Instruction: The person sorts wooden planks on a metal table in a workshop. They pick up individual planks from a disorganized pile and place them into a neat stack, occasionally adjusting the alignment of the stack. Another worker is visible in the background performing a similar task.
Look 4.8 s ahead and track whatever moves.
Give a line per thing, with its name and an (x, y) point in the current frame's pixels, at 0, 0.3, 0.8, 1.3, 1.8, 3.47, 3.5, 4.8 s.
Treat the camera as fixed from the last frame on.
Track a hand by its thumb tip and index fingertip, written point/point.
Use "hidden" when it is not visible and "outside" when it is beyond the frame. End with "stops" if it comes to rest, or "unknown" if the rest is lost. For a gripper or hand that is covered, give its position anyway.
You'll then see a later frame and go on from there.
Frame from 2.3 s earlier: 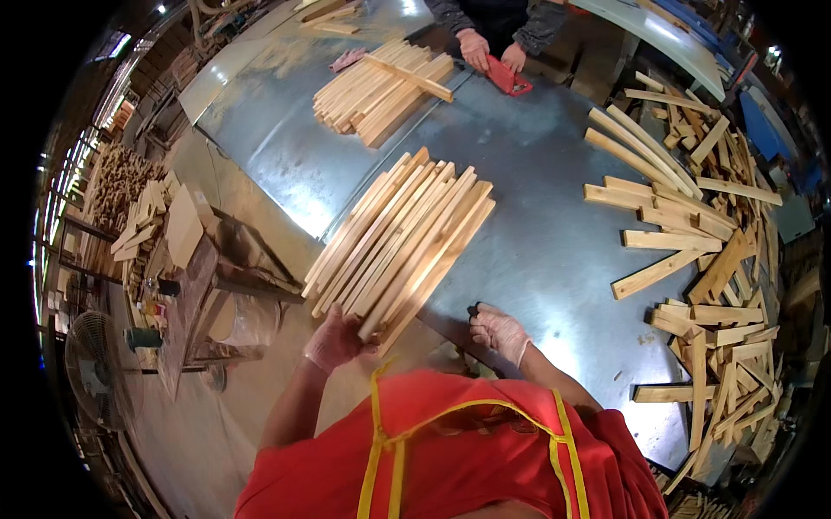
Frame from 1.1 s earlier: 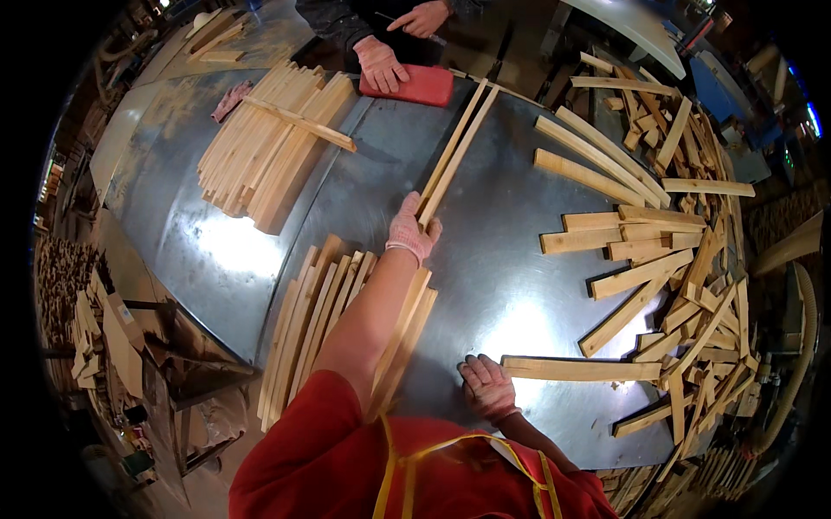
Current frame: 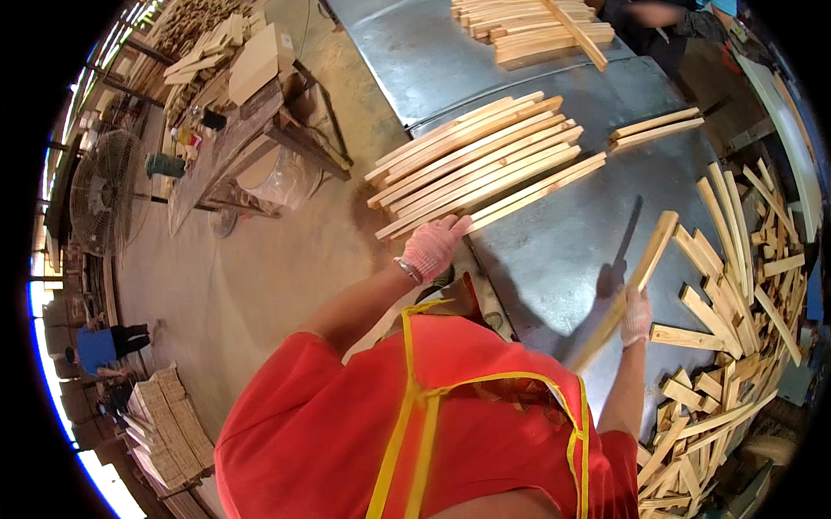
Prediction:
bundle of aligned wooden planks: (478, 162) (478, 162) (478, 162) (478, 162) (478, 162) (478, 162) (478, 162) (499, 193)
wooden plank: (630, 292) (522, 242) (501, 211) (523, 226) (618, 286) hidden hidden hidden
wooden plank: (539, 191) (539, 191) (481, 193) (526, 165) (519, 185) (519, 185) (519, 185) hidden
wooden plank: hidden hidden hidden hidden (662, 479) (656, 432) (658, 425) (534, 210)
left hand: (450, 243)/(466, 222) (412, 253)/(416, 238) (408, 240)/(414, 252) (439, 230)/(450, 204) (479, 279)/(486, 261) (476, 229)/(484, 210) (471, 228)/(480, 209) (428, 205)/(423, 207)
right hand: (631, 286)/(629, 279) (539, 218)/(539, 223) (465, 234)/(482, 231) (483, 250)/(494, 242) (562, 301)/(566, 288) (615, 445)/(629, 454) (615, 447)/(631, 457) (515, 218)/(526, 221)

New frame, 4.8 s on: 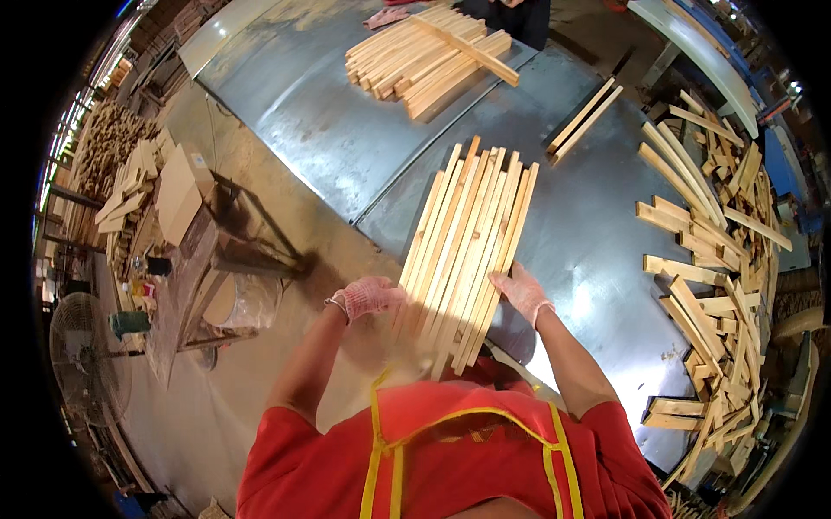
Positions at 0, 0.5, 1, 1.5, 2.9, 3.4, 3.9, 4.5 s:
bundle of aligned wooden planks: (465, 253) (470, 235) (533, 72) (445, 218) (441, 216) (452, 217) (418, 195) (422, 199)
wooden plank: (506, 259) (510, 249) (636, 114) (483, 244) hidden hidden hidden hidden
left hand: (403, 290)/(398, 292) (448, 226)/(437, 227) (464, 90)/(449, 54) (374, 217)/(390, 196) (378, 302)/(376, 281) (406, 241)/(396, 224) (362, 219)/(352, 191) (498, 354)/(522, 325)
right hand: (491, 273)/(500, 268) (496, 235)/(506, 233) (566, 128)/(601, 108) (473, 282)/(485, 253) (721, 228)/(720, 218) (471, 242)/(492, 234) (440, 244)/(461, 224) unknown

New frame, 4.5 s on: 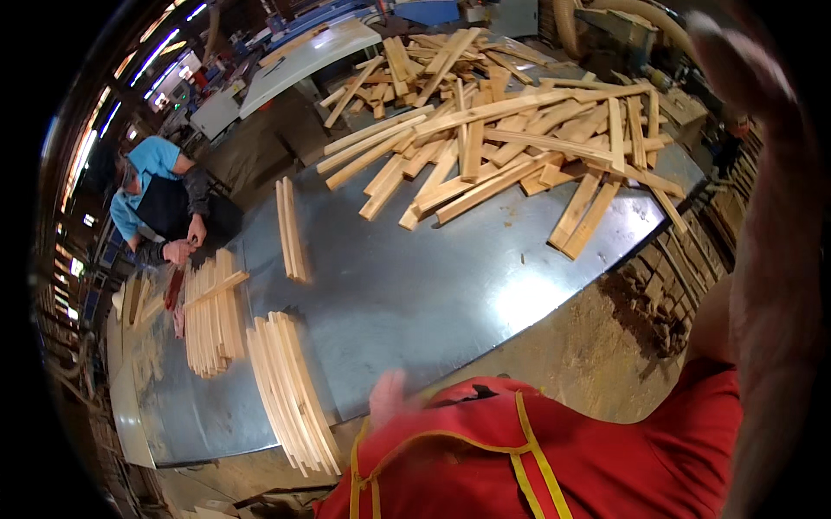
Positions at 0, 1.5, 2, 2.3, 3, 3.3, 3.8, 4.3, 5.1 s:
pair of pale wooden planks: hidden (418, 280) (349, 328) (309, 366) (310, 371) (310, 371) (310, 371) hidden hidden
wide wooden plank: hidden (487, 224) (454, 303) (447, 228) hidden hidden hidden hidden hidden
wooden plank: hidden (452, 237) (452, 237) (452, 237) (380, 299) (357, 321) (359, 339) (311, 372) hidden
wooden plank: hidden hidden (441, 161) (441, 161) (428, 228) (384, 317) hidden hidden hidden
wooden plank: hidden hidden hidden hidden hidden hidden (565, 156) (553, 151) (521, 215)
left hand: (419, 397)/(403, 368) (455, 337)/(432, 330) (378, 374)/(360, 374) (325, 403)/(301, 395) (449, 343)/(420, 334) (402, 333)/(401, 336) (397, 357)/(389, 366) (332, 421)/(311, 418) (344, 399)/(318, 398)
right hand: (668, 77)/(683, 30) (486, 224)/(481, 221) (457, 336)/(449, 333) (451, 249)/(446, 247) (456, 279)/(443, 244) (430, 352)/(421, 324) (437, 379)/(417, 368) (586, 183)/(584, 155) (525, 238)/(523, 229)

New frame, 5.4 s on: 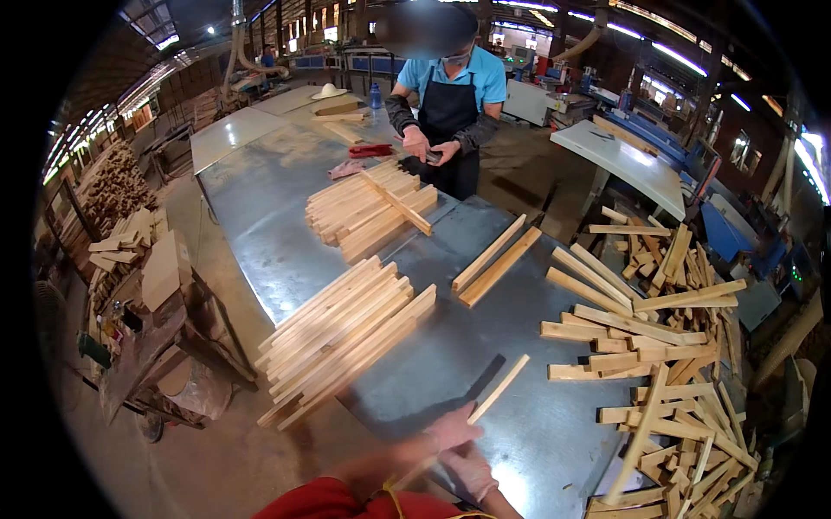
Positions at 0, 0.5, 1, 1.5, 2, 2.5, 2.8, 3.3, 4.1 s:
wooden plank: (467, 418) (369, 344) (366, 383) (366, 383) (366, 383) (366, 383) hidden hidden hidden
wooden plank: (641, 431) (577, 419) (522, 411) (462, 416) (441, 414) (354, 406) (361, 368) hidden hidden
wooden plank: hidden (635, 401) (635, 401) (574, 402) (514, 422) (457, 409) (417, 392) (375, 363) (391, 358)
left hand: (480, 429)/(474, 406) (340, 368)/(351, 348) (518, 439)/(498, 417) (456, 433)/(453, 412) (419, 446)/(418, 433) (377, 434)/(391, 414) (347, 405)/(359, 388) (379, 386)/(377, 356) (383, 378)/(385, 347)
right hand: (445, 454)/(453, 442) (506, 496)/(510, 502) (508, 467)/(525, 452) (546, 416)/(572, 402) (504, 441)/(531, 427) (448, 429)/(459, 427) (406, 417)/(423, 416) (461, 405)/(471, 388) (512, 433)/(528, 418)

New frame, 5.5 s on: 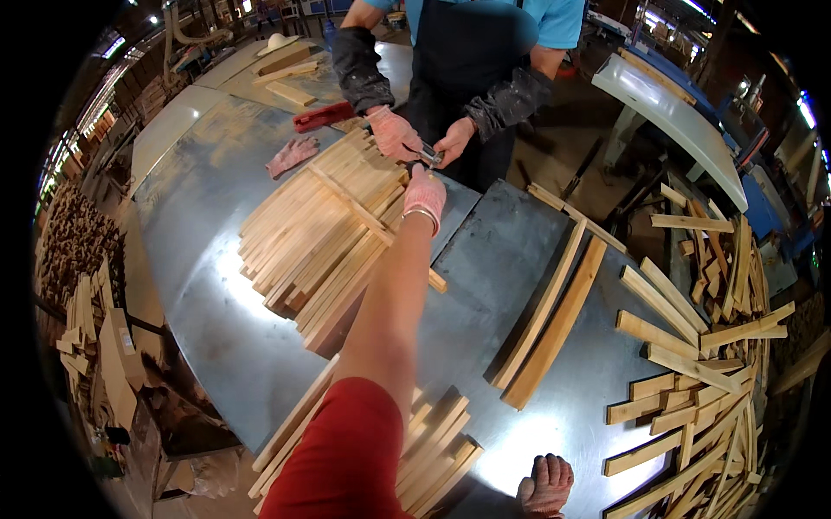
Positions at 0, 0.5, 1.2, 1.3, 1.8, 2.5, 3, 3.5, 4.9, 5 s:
left hand: (433, 182)/(428, 169) (434, 168)/(412, 150) (447, 155)/(427, 146) (442, 160)/(429, 151) (446, 165)/(433, 154) (434, 169)/(421, 154) (488, 419)/(491, 372) outside/(421, 509) outside outside
right hand: (530, 481)/(543, 460) (530, 487)/(543, 466) (529, 485)/(542, 465) (530, 486)/(542, 465) (527, 484)/(539, 462) (530, 482)/(541, 462) (527, 478)/(540, 460) (613, 502)/(634, 487) outside outside

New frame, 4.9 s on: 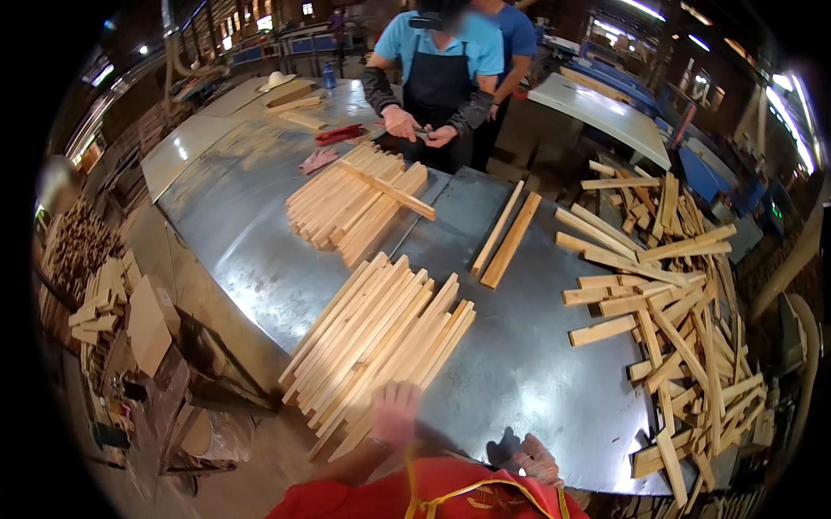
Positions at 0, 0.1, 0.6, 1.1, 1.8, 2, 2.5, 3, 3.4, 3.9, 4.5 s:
wooden plank: (671, 467) (671, 467) (665, 460) (653, 453) (483, 379) (419, 371) (425, 379) (425, 379) (425, 379) hidden hidden
wooden plank: hidden hidden hidden hidden hidden hidden (697, 398) (624, 426) (602, 394) (444, 390) (425, 392)
left hand: (416, 408)/(418, 391) (423, 405)/(426, 385) (490, 459)/(501, 434) (523, 483)/(533, 465) (457, 420)/(455, 403) (404, 410)/(395, 385) (520, 452)/(524, 426) (532, 454)/(532, 427) (538, 469)/(534, 439) (417, 430)/(413, 409) (356, 449)/(359, 452)
right hand: (519, 453)/(533, 436) (540, 461)/(553, 445) (671, 484)/(681, 484) (658, 474)/(670, 464) (556, 444)/(568, 426) (583, 464)/(589, 453) (708, 419)/(720, 416) (633, 441)/(653, 412) (604, 427)/(609, 413) (532, 438)/(534, 420) (465, 435)/(463, 419)

